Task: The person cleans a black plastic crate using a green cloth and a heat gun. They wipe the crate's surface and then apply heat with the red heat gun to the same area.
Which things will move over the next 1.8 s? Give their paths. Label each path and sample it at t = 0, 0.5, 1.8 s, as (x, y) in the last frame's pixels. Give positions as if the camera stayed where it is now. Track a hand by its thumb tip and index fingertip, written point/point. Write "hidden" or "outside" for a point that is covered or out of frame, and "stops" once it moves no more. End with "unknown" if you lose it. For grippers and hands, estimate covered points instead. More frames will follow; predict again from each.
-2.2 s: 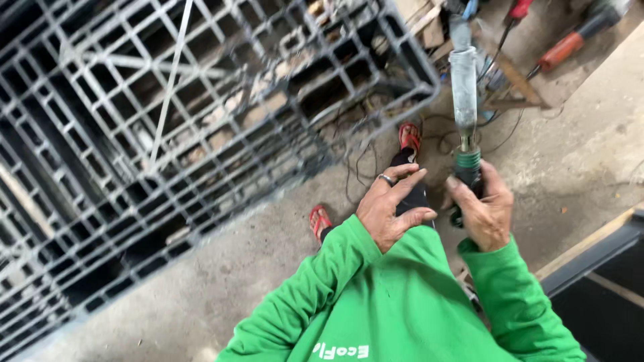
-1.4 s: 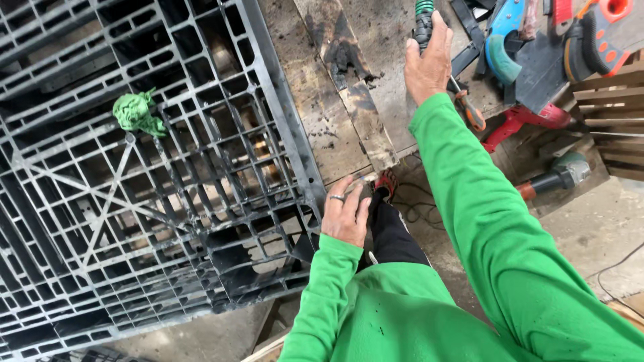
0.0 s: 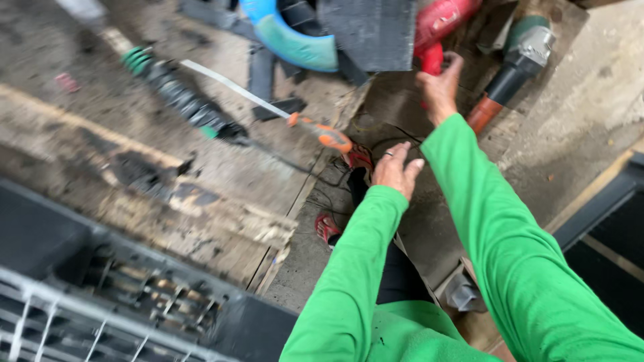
red heat gun: (440, 24) (333, 132) (137, 272)
left hand: (418, 163)/(405, 144) (347, 186)/(335, 164) (109, 201)/(58, 193)
right hand: (419, 75)/(443, 52) (362, 148)/(369, 130) (282, 244)/(277, 220)

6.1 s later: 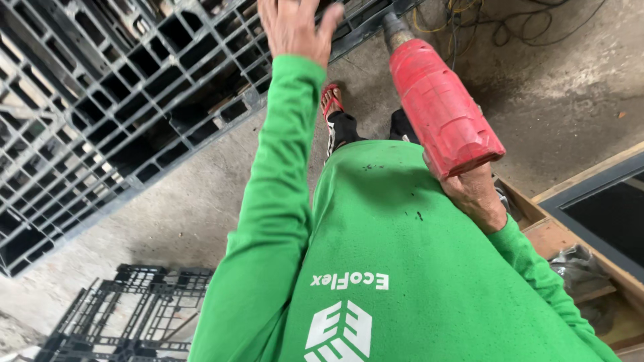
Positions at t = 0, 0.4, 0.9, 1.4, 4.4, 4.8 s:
red heat gun: (439, 104) (439, 110) (443, 109) (450, 105) (439, 88) (437, 101)
left hand: (345, 10)/outside (336, 60)/outside (331, 66)/outside (333, 57)/outside (308, 55)/(299, 1) (316, 57)/outside
right hand: (427, 157)/(437, 123) (429, 156)/(432, 127) (447, 153)/(446, 121) (442, 156)/(445, 131) (440, 144)/(443, 137) (432, 153)/(436, 145)

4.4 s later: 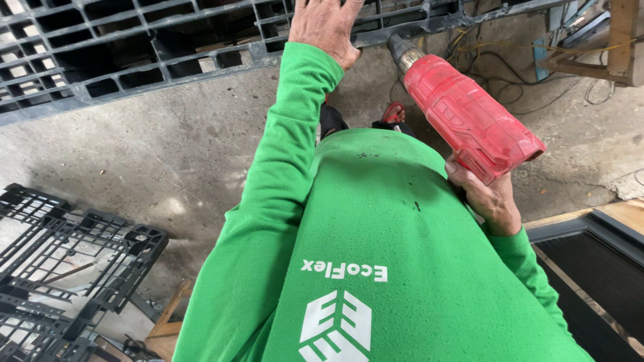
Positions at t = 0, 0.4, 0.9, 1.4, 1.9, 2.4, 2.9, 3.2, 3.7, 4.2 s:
red heat gun: (466, 114) (461, 125) (448, 150) (448, 146) (453, 141) (453, 143) (468, 139) (447, 136) (433, 124) (418, 123)
left hand: (350, 41)/outside (357, 46)/outside (369, 60)/outside (365, 54)/outside (366, 60)/outside (366, 60)/outside (366, 58)/outside (361, 62)/outside outside outside
right hand: (450, 166)/(454, 161) (440, 172)/(446, 166) (413, 191)/(417, 192) (417, 184)/(419, 187) (420, 180)/(424, 181) (419, 183)/(422, 187) (429, 178)/(432, 184) (419, 177)/(441, 151) (400, 165)/(434, 141) (390, 165)/(414, 142)

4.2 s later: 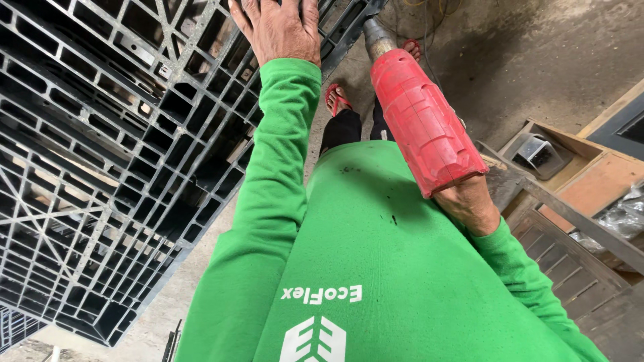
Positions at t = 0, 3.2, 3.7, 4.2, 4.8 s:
red heat gun: (422, 119) (443, 105) (452, 101) (499, 68) (452, 85)
right hand: (419, 171)/(429, 138) (438, 161)/(439, 141) (456, 156)/(449, 139) (496, 134)/(489, 109) (484, 129)/(468, 92)

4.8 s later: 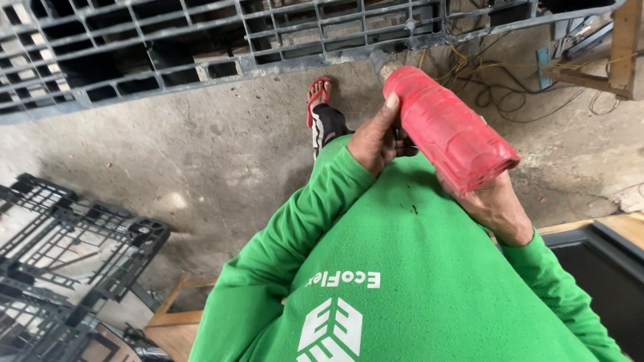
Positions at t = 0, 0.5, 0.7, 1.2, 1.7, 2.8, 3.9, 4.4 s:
red heat gun: (444, 127) (439, 136) (433, 136) (394, 139) (336, 130) (377, 86) (342, 69) (344, 68)
left hand: (389, 100)/(417, 111) (392, 105)/(420, 108) (386, 105)/(413, 109) (350, 109)/(377, 110) (290, 105)/(319, 104) (344, 38)/(383, 55) (305, 12)/(351, 28) (306, 11)/(350, 25)
right hand: (443, 177)/(452, 139) (440, 184)/(447, 146) (433, 185)/(440, 149) (394, 186)/(400, 151) (364, 189)/(357, 170) (376, 155)/(386, 123) (343, 140)/(352, 106) (344, 138)/(352, 108)

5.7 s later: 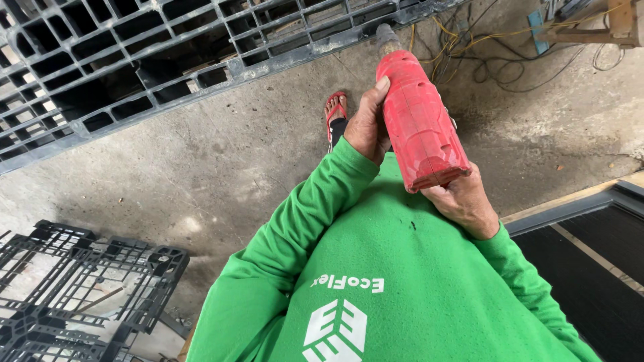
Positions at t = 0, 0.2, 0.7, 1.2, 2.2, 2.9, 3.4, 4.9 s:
left hand: (380, 81)/(415, 86) (381, 81)/(416, 86) (382, 83)/(418, 88) (334, 72)/(332, 64) (296, 15)/outside (290, 29)/(275, 14) (289, 38)/(280, 30) (302, 16)/outside
right hand: (422, 180)/(423, 159) (422, 182)/(424, 161) (423, 184)/(425, 167) (424, 179)/(424, 168) (421, 184)/(422, 162) (433, 179)/(430, 161) (442, 177)/(437, 160) (411, 177)/(411, 159)

